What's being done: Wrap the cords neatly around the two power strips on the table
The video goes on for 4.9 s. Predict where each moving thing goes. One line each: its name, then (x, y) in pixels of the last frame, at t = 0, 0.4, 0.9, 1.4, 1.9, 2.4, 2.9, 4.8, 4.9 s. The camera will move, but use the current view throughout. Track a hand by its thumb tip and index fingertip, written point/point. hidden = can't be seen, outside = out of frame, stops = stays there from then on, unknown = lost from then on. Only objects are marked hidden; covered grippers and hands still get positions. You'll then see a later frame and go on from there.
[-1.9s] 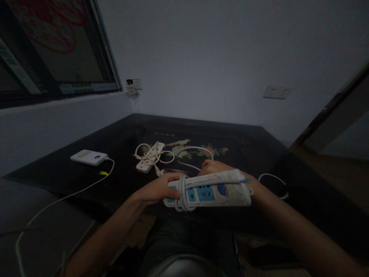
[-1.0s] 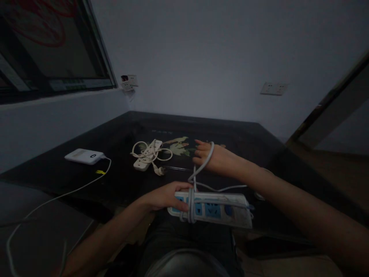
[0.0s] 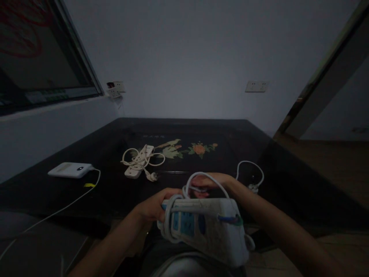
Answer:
white power strip with blue sockets and cord: (197, 225) (200, 217) (175, 159) (150, 134) (154, 125) (183, 139) (176, 138) (208, 193) (206, 199)
left hand: (168, 222)/(186, 202) (174, 222)/(188, 200) (172, 168)/(169, 159) (147, 140)/(148, 141) (143, 138)/(148, 135) (174, 154)/(169, 139) (169, 151)/(169, 145) (181, 204)/(189, 174) (182, 209)/(190, 181)
right hand: (191, 186)/(191, 200) (199, 138)/(201, 145) (267, 159)/(257, 165) unknown

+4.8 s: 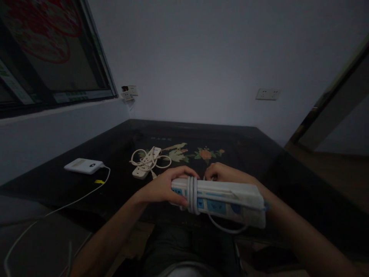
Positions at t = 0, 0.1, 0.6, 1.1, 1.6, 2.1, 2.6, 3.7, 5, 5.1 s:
white power strip with blue sockets and cord: (214, 200) (212, 206) (202, 181) (198, 186) (186, 168) (179, 158) (181, 154) (181, 156) (200, 192) (200, 211)
left hand: (188, 208)/(197, 179) (189, 214)/(197, 186) (190, 190)/(194, 170) (188, 194)/(194, 175) (179, 179)/(179, 161) (173, 169)/(168, 155) (171, 168)/(170, 156) (170, 168)/(167, 155) (170, 202)/(183, 177) (172, 214)/(186, 186)
right hand: (205, 183)/(212, 186) (207, 186)/(213, 180) (202, 165)/(206, 162) (198, 173)/(201, 174) (207, 163)/(212, 164) (195, 182)/(186, 173) (188, 177)/(195, 186) (190, 178)/(196, 183) (200, 188)/(204, 189) (202, 190)/(206, 189)

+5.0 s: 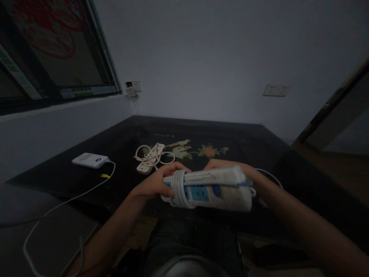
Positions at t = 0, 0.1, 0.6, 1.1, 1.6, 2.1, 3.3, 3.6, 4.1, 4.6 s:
white power strip with blue sockets and cord: (205, 189) (205, 208) (205, 199) (191, 169) (197, 185) (193, 182) (190, 160) (207, 187) (208, 193) (194, 177)
left hand: (176, 198)/(188, 173) (177, 210)/(191, 183) (190, 207)/(198, 184) (189, 180)/(191, 165) (197, 192)/(197, 181) (195, 188)/(195, 174) (177, 181)/(184, 167) (183, 214)/(194, 175) (190, 205)/(203, 178) (191, 189)/(196, 168)
right hand: (204, 185)/(209, 187) (207, 188)/(211, 186) (205, 162)/(209, 159) (196, 171)/(200, 172) (187, 172)/(190, 173) (191, 176)/(197, 177) (204, 179)/(213, 187) (209, 184)/(215, 188) (206, 168)/(206, 170) (195, 169)/(196, 171)

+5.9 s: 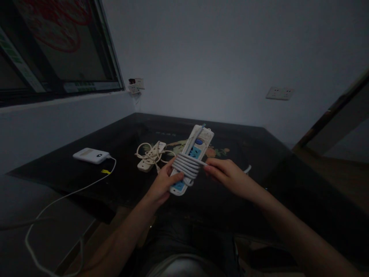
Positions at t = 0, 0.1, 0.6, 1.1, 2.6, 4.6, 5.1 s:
white power strip with blue sockets and cord: (192, 158) (192, 161) (189, 163) (207, 196) (201, 169) (197, 197) (212, 206)
left hand: (187, 174)/(185, 159) (185, 175)/(187, 163) (174, 178)/(188, 170) (185, 217)/(199, 183) (197, 190)/(193, 166) (169, 215)/(193, 178) (198, 222)/(208, 188)
right hand: (204, 167)/(208, 177) (204, 168)/(208, 178) (208, 178)/(217, 184) unknown

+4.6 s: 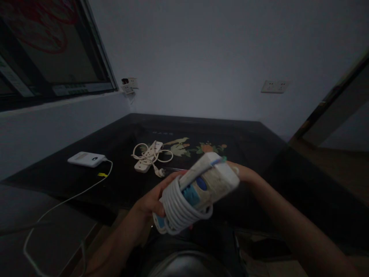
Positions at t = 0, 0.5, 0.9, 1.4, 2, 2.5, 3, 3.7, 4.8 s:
white power strip with blue sockets and cord: (193, 195) (208, 202) (205, 203) (200, 193) (201, 192) (201, 188) (201, 188) (200, 188) (200, 192)
left hand: (163, 215)/(189, 176) (195, 219)/(205, 185) (197, 217)/(203, 185) (194, 206)/(196, 172) (198, 204)/(197, 170) (198, 200)/(196, 169) (198, 200)/(197, 172) (193, 183)/(196, 173) (195, 183)/(201, 186)
right hand: (203, 181)/(197, 182) (203, 169)/(201, 175) (198, 181)/(200, 191) (210, 176)/(211, 192) (210, 178)/(199, 176) (213, 176)/(198, 172) (206, 182)/(202, 171) (203, 190)/(199, 172) (202, 197)/(195, 178)

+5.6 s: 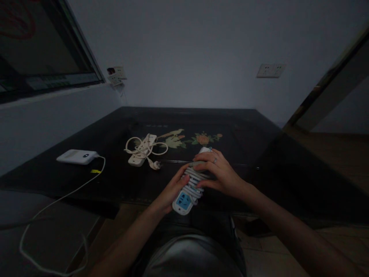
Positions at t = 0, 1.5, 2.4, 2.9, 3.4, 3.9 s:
white power strip with blue sockets and cord: (194, 181) (236, 156) (236, 158) (236, 158) (236, 158) (243, 159)
left hand: (190, 175)/(193, 166) (233, 150)/(226, 145) (227, 147)/(225, 147) (228, 146)/(226, 142) (225, 145)/(224, 139) (226, 146)/(225, 143)
right hand: (196, 187)/(194, 170) (238, 156)/(243, 146) (238, 154)/(238, 149) (236, 154)/(238, 149) (237, 154)/(240, 150) (247, 154)/(247, 148)

